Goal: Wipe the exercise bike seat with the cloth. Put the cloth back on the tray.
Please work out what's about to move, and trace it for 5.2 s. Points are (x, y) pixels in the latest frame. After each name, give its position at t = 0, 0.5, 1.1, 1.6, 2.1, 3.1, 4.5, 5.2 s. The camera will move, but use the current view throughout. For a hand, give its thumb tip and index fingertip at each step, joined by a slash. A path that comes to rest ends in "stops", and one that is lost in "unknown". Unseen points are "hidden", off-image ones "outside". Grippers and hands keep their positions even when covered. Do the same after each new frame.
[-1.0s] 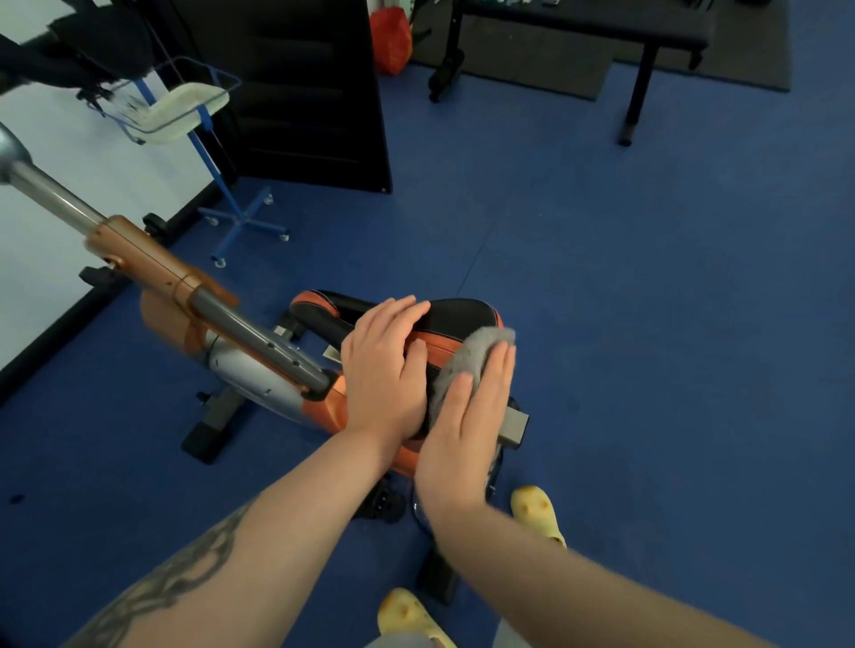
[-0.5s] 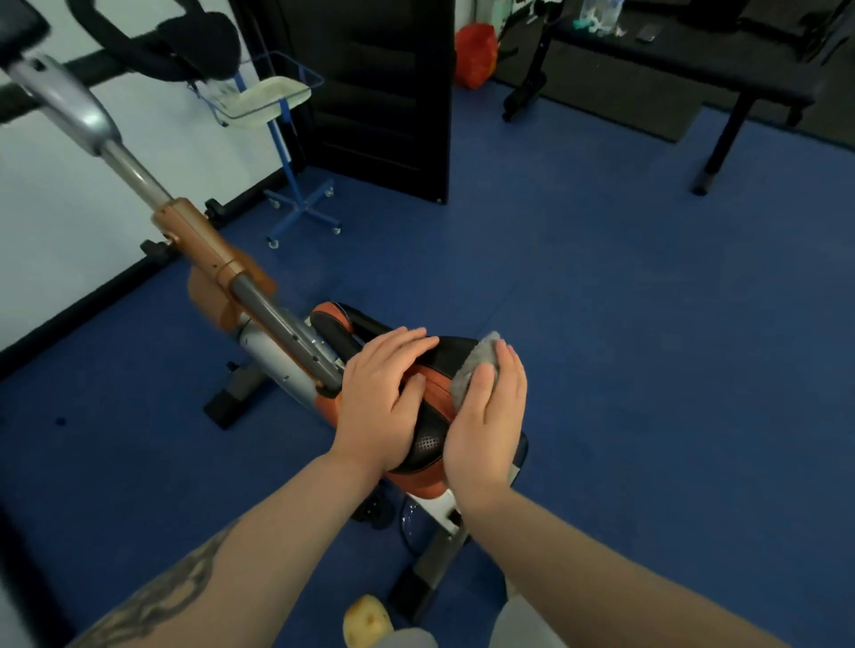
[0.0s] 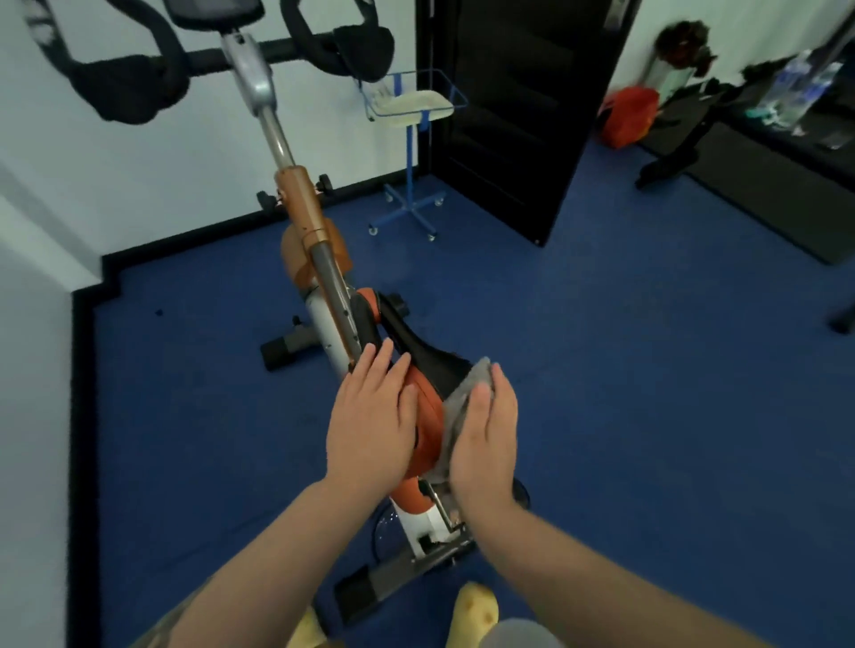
grey cleaning cloth: (462, 408) (457, 413) (482, 422) (477, 409) (475, 363) (743, 243) (594, 68) (502, 28)
left hand: (407, 379)/(404, 344) (406, 387)/(391, 348) (406, 391)/(390, 350) (401, 385)/(384, 347) (407, 377)/(379, 347) (654, 248)/(623, 231) (546, 76)/(531, 71) (468, 30)/(459, 28)
right hand: (485, 382)/(492, 360) (474, 373)/(477, 355) (466, 353)/(457, 353) (451, 348)/(437, 354) (449, 341)/(442, 337) (736, 232)/(717, 222) (588, 60)/(583, 60) (496, 21)/(491, 21)

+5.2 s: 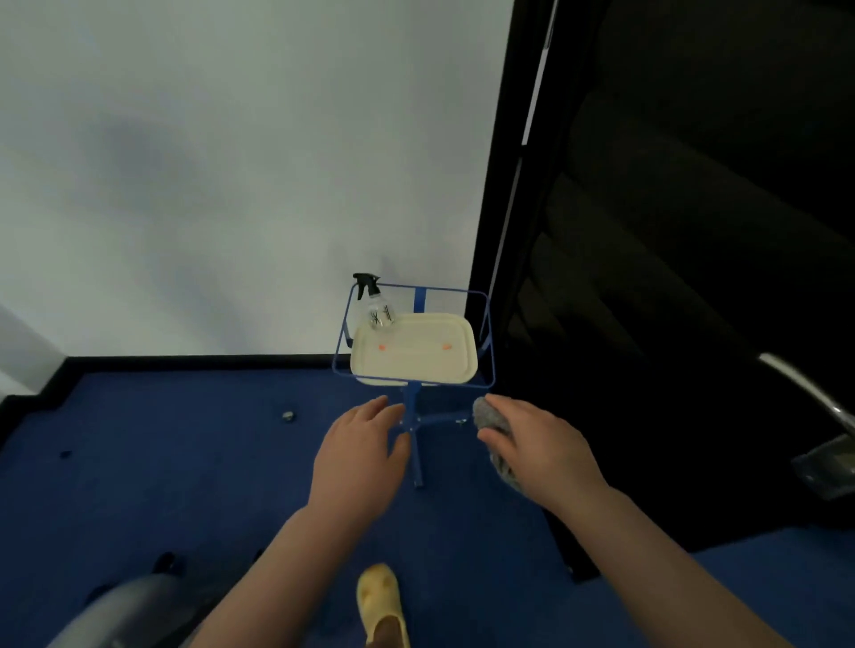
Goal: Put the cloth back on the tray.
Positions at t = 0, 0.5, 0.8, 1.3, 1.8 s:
grey cleaning cloth: (493, 437) (450, 314) (449, 293) (441, 304) (431, 322)
left hand: (405, 431)/(403, 399) (381, 313)/(381, 298) (392, 300)/(390, 290) (397, 315)/(395, 310) (389, 326)/(388, 323)
right hand: (479, 424)/(484, 400) (439, 303)/(443, 293) (441, 285)/(442, 278) (434, 299)/(437, 293) (426, 319)/(429, 312)

